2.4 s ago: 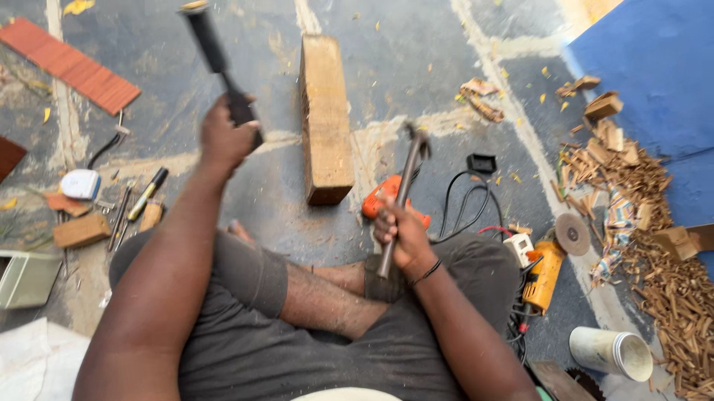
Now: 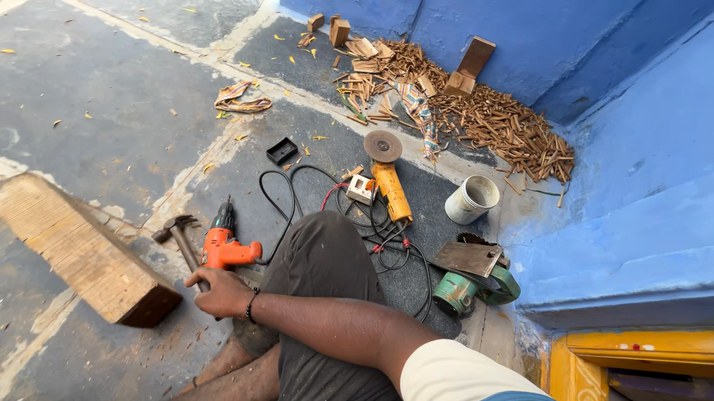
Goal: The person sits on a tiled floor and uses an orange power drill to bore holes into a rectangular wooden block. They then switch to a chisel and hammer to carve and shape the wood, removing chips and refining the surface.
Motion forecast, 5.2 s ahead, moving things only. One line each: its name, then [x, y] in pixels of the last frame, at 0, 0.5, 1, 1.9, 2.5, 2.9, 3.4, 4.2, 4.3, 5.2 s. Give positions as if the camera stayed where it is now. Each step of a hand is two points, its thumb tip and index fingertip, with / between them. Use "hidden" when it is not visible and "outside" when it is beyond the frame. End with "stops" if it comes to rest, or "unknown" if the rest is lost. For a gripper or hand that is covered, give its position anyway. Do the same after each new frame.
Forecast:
claw hammer: [189, 254] [181, 253] [172, 255] [172, 259] [158, 256] [166, 277] [183, 271] [165, 283] stops
right hand: [202, 298]/[191, 284] [203, 312]/[189, 289] [202, 303]/[188, 288] [198, 297]/[187, 281] [166, 304]/[161, 294] [184, 329]/[180, 320] [186, 351]/[184, 335] [169, 351]/[171, 340] [171, 349]/[173, 338] [168, 363]/[178, 347]

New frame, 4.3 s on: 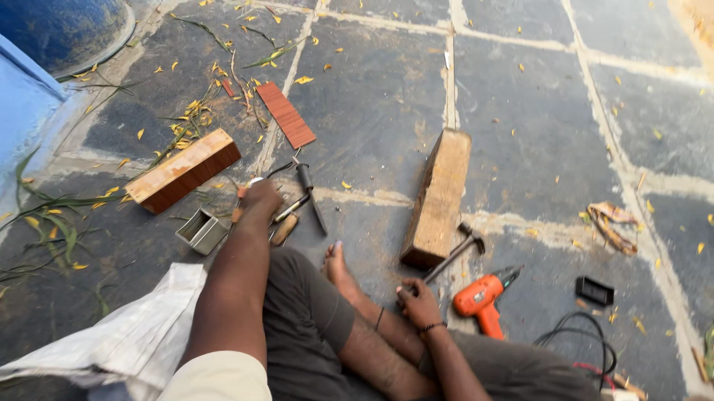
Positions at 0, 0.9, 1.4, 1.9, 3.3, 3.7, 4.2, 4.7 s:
narrow chisel with wooden handle: [281, 232] [281, 232] [281, 232] [281, 232] [281, 232] [281, 232] [281, 232] [287, 210]
yellow and black marker: [291, 208] [291, 208] [291, 208] [291, 208] [291, 208] [287, 202] [281, 192] [283, 194]
left hand: [278, 199]/[272, 195] [270, 210]/[267, 207] [306, 209]/[314, 190] [310, 215]/[318, 207] [286, 215]/[284, 208] [290, 206]/[290, 204] [280, 208]/[268, 203] [313, 206]/[311, 203]
right hand: [398, 290]/[402, 284] [390, 294]/[398, 292] [388, 310]/[398, 290] [401, 299]/[401, 292] [396, 296]/[403, 293] [396, 294]/[403, 292] [399, 292]/[405, 290] [401, 291]/[408, 289]

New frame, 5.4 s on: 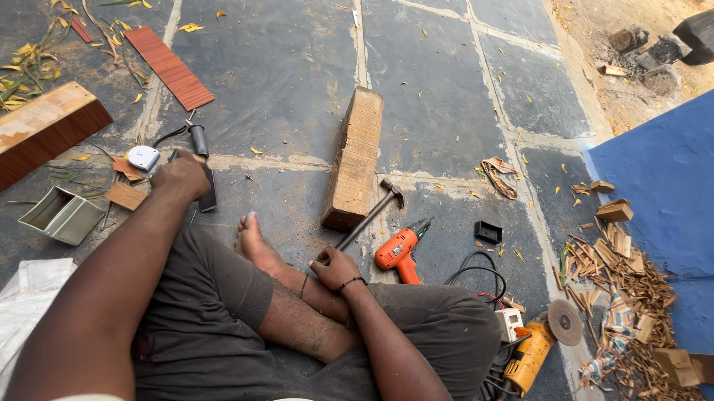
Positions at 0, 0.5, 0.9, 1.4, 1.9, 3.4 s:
narrow chisel with wooden handle: [175, 156] [352, 219] [353, 260] [328, 262] [323, 262] [317, 269]
left hand: [199, 180]/[177, 160] [351, 242]/[355, 230] [347, 283]/[352, 276] [329, 223]/[332, 221] [332, 225]/[334, 221] [323, 228]/[321, 218]
right hand: [310, 264]/[321, 260] [347, 239]/[334, 241] [346, 251]/[341, 245] [340, 247]/[317, 260] [331, 264]/[311, 276] [321, 265]/[303, 279]

